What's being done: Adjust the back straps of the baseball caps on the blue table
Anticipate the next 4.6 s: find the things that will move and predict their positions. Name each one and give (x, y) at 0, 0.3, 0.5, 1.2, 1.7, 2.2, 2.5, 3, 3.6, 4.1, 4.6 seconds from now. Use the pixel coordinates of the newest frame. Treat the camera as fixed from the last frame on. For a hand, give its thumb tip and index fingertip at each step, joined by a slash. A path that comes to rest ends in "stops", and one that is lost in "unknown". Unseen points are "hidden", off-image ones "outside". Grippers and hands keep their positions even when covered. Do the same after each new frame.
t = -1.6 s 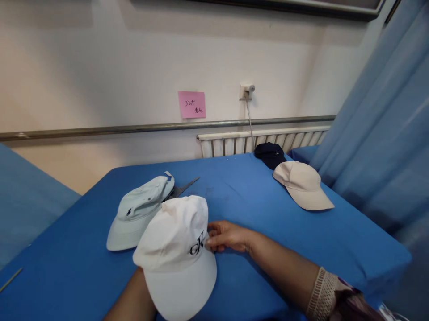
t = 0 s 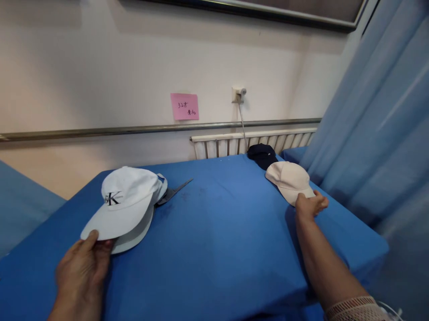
beige baseball cap: (290, 181) (291, 182) (292, 182) (230, 171) (215, 200) (222, 198) (224, 199) stops
left hand: (106, 229)/(96, 235) (113, 228)/(101, 239) (109, 232)/(96, 243) (183, 206)/(190, 205) (192, 208)/(194, 198) (197, 212)/(202, 207) (197, 213)/(192, 211) (214, 224)/(218, 220) (205, 220)/(208, 216) (214, 223)/(217, 217) (211, 223)/(214, 220)
right hand: (299, 196)/(313, 191) (303, 197)/(319, 195) (303, 196)/(319, 198) (252, 192)/(251, 190) (248, 188)/(247, 183) (211, 223)/(205, 212) (219, 221)/(214, 214) (218, 221)/(211, 215) (220, 219)/(214, 217) stops

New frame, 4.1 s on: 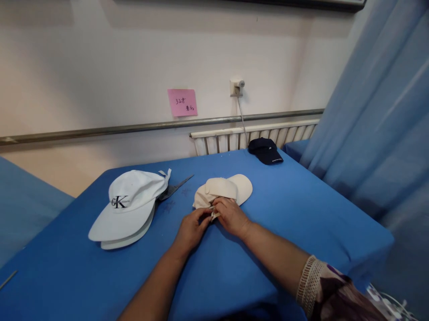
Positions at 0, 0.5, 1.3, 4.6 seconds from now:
beige baseball cap: (223, 192) (223, 194) (224, 192) (212, 189)
left hand: (212, 218)/(216, 212) (210, 218)/(214, 215) (212, 220)/(214, 213) (185, 203)/(199, 202)
right hand: (216, 213)/(212, 213) (217, 215)/(211, 215) (221, 212)/(217, 211) (225, 195)/(221, 194)

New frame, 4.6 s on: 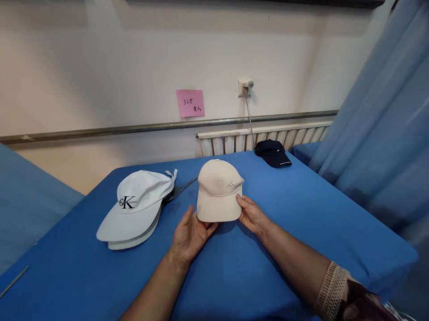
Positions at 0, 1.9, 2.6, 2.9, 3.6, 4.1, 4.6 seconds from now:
beige baseball cap: (219, 191) (133, 201) stops
navy baseball cap: (273, 152) (271, 155) (224, 198) (224, 198) (226, 196) stops
left hand: (192, 205)/(206, 204) (219, 215)/(219, 216) (194, 204)/(201, 199) (204, 211)/(205, 205) (215, 221)/(215, 210) (208, 220)/(208, 209) (215, 216)/(215, 215)
right hand: (233, 198)/(228, 197) (279, 163)/(283, 164) (252, 187)/(255, 186) (217, 235)/(206, 229) (221, 221)/(220, 216) (226, 219)/(220, 214) (217, 222)/(215, 216)

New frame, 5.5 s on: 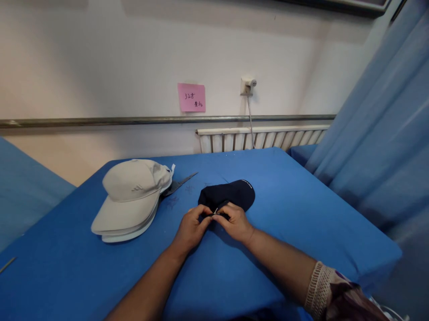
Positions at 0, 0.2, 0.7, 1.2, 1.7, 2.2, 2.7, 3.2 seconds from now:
navy baseball cap: (227, 195) (225, 195) (224, 196) (225, 192) (184, 219) (199, 208) (201, 172) (125, 177)
left hand: (210, 217)/(212, 215) (207, 216)/(209, 217) (200, 217)/(205, 216) (212, 209)/(218, 211) (163, 204)/(173, 197) unknown
right hand: (212, 218)/(212, 217) (213, 215)/(214, 215) (215, 216)/(219, 213) (212, 233)/(209, 213) (210, 219)/(209, 204) (220, 208)/(218, 208) (225, 202)/(222, 202) (219, 209)/(220, 210)

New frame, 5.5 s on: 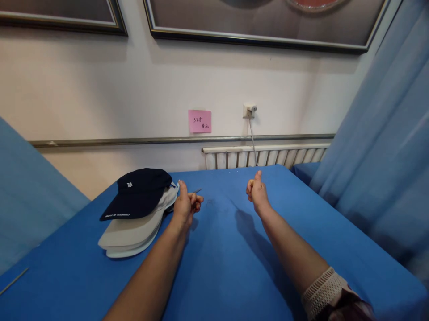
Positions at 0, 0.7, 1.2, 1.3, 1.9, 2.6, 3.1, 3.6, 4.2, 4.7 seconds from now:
navy baseball cap: (138, 193) (138, 193) (141, 192) (155, 181) (220, 215) (218, 214) (224, 214) (223, 215) (219, 212) (219, 213)
left hand: (181, 181)/(191, 204) (169, 214)/(162, 212) (137, 205)/(132, 214) (147, 201)/(145, 205) (196, 200)/(198, 200) (206, 183)/(205, 183) (218, 249)/(223, 247) (230, 273)/(234, 270) (218, 246)/(220, 247) (218, 241)/(219, 244)

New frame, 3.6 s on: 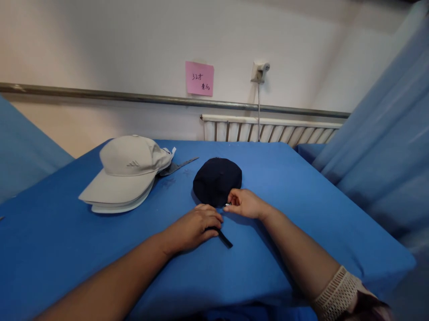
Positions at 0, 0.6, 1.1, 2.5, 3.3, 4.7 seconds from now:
navy baseball cap: (217, 181) (213, 178) (213, 179) (210, 178) (203, 180) (203, 182)
left hand: (220, 235)/(225, 233) (209, 211)/(211, 212) (209, 206)/(210, 209) (204, 197)/(203, 201) (209, 203)/(208, 207) (213, 207)/(212, 213)
right hand: (227, 210)/(229, 204) (230, 202)/(228, 203) (232, 209)/(224, 206) (227, 208)/(223, 207) (220, 203)/(218, 200) (222, 209)/(221, 205)

